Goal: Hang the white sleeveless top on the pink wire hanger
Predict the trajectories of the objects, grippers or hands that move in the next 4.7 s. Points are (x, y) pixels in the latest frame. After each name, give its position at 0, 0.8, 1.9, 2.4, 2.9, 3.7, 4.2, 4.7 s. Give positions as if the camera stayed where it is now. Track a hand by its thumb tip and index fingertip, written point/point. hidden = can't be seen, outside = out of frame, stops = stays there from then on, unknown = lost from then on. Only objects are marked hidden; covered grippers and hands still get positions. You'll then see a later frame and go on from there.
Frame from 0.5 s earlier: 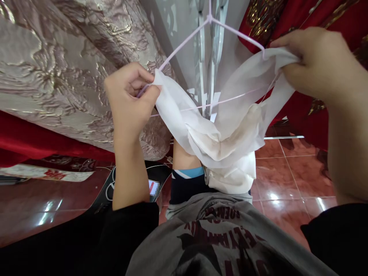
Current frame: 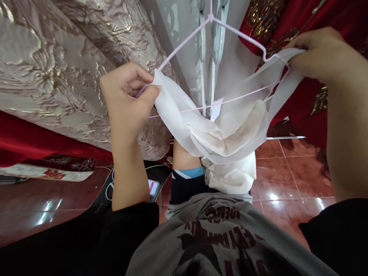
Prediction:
white sleeveless top: (224, 140) (216, 143) (218, 150) (213, 146) (219, 153) (218, 145) (220, 145) (221, 146)
pink wire hanger: (212, 69) (211, 69) (213, 76) (214, 76) (207, 77) (207, 77) (209, 75) (211, 76)
left hand: (155, 89)/(152, 87) (157, 78)/(155, 86) (180, 118)/(178, 122) (129, 90)/(128, 79) (172, 112)/(182, 117) (167, 111)/(178, 120) (167, 111)/(175, 119) (172, 112)/(181, 117)
right hand: (286, 52)/(277, 63) (266, 98)/(254, 96) (209, 114)/(207, 116) (211, 114)/(209, 117) (210, 119)/(202, 117) unknown

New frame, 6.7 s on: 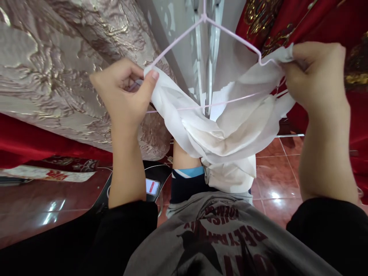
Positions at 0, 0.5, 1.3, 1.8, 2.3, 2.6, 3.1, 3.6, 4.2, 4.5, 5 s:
white sleeveless top: (223, 138) (216, 140) (217, 141) (214, 141) (214, 145) (213, 147) (214, 147) (214, 148) (215, 141) (217, 147) (217, 143)
left hand: (155, 77)/(149, 84) (155, 75)/(149, 83) (162, 76)/(155, 88) (157, 84)/(158, 80) (178, 122)/(171, 116) (184, 121)/(181, 119) (186, 122)/(180, 118) (180, 120)/(178, 120) (129, 95)/(125, 80) (152, 118)/(164, 112) (162, 113)/(174, 119)
right hand: (289, 73)/(284, 79) (255, 99)/(251, 74) (258, 74)/(261, 56) (247, 96)/(244, 76) (211, 110)/(210, 109) (208, 112)/(206, 112) (207, 113)/(206, 113) (212, 113)/(210, 113) (214, 112)/(213, 112) (211, 114)/(205, 112) (256, 95)/(258, 97)

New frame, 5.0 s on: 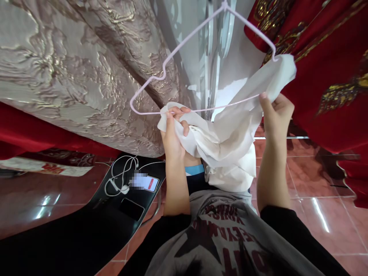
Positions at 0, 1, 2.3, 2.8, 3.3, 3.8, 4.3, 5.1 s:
white sleeveless top: (223, 141) (224, 145) (226, 140) (228, 135) (221, 136) stops
pink wire hanger: (216, 71) (224, 65) (226, 62) (222, 62) (222, 59) (224, 59) (222, 58) (224, 62)
left hand: (169, 108)/(180, 115) (176, 107)/(186, 111) (160, 40)/(164, 86) (160, 55)/(166, 89) (161, 57)/(160, 90) (167, 59)/(161, 91) unknown
right hand: (265, 94)/(266, 97) (237, 99)/(233, 101) (284, 92)/(277, 92) (301, 42)/(306, 50) unknown

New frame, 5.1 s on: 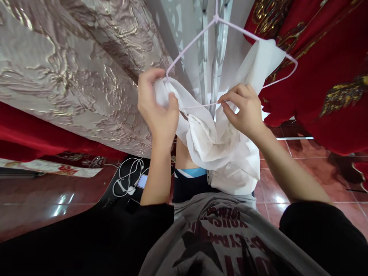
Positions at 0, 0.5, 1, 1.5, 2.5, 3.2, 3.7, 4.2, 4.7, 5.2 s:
white sleeveless top: (221, 138) (219, 139) (225, 143) (226, 142) (227, 147) (234, 149) (241, 149) (233, 149) (232, 146) (228, 146)
pink wire hanger: (220, 67) (219, 71) (211, 73) (212, 73) (208, 72) (207, 61) stops
left hand: (178, 93)/(165, 78) (134, 100)/(113, 90) (159, 106)/(168, 114) (155, 102)/(163, 118) (153, 100)/(161, 108) (202, 123)/(200, 123) (231, 140)/(229, 144) (237, 120)/(235, 121) (215, 126)/(216, 120) (170, 115)/(167, 104)
right hand: (224, 102)/(219, 102) (225, 104)/(219, 104) (231, 99)/(229, 97) (247, 81)/(256, 92) (284, 101)/(298, 82) (301, 97)/(309, 91) (294, 99)/(304, 95) (238, 131)/(242, 123) (255, 116)/(266, 123) unknown

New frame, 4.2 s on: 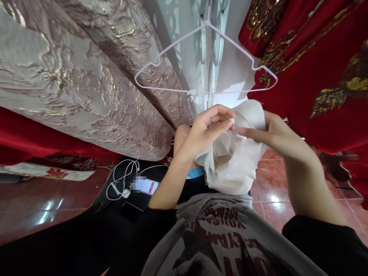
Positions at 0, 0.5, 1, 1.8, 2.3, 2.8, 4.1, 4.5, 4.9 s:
white sleeveless top: (231, 150) (230, 147) (225, 146) (223, 143) (220, 143) (221, 142) (214, 137) (215, 136) (218, 137)
pink wire hanger: (206, 65) (206, 65) (206, 65) (197, 74) (195, 77) (201, 76) (222, 67) (214, 71) (213, 68)
left hand: (235, 122)/(232, 122) (213, 127)/(214, 121) (168, 116)/(165, 106) (155, 96)/(164, 104) (155, 98)/(163, 106) (158, 99)/(166, 107) (140, 95)/(121, 82) (155, 70)/(162, 52) (170, 82)/(165, 83)
right hand: (235, 131)/(239, 124) (251, 118)/(262, 124) unknown

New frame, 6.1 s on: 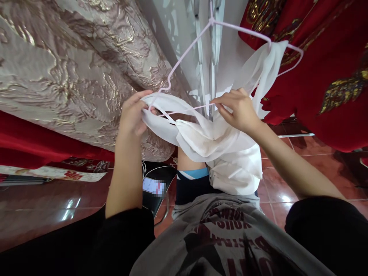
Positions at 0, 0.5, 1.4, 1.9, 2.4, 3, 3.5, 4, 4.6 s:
white sleeveless top: (221, 140) (222, 145) (223, 142) (226, 146) (223, 145) (215, 140) (217, 141) stops
pink wire hanger: (217, 71) (203, 75) (193, 79) (201, 77) (222, 70) (227, 72) (226, 73) (220, 73) (211, 72)
left hand: (153, 104)/(151, 94) (180, 116)/(169, 104) (166, 105)/(165, 115) (171, 108)/(170, 114) (176, 124)/(166, 112) (161, 99)/(161, 83) (164, 112)/(167, 97) (175, 78)/(181, 73) (164, 81)/(175, 72)
right hand: (218, 105)/(210, 107) (224, 111)/(221, 94) (281, 64)/(282, 77) (302, 87)/(306, 89) (234, 97)/(233, 95) (238, 97)/(238, 103) (239, 97)/(239, 101) (230, 105)/(228, 110) (269, 103)/(267, 104)

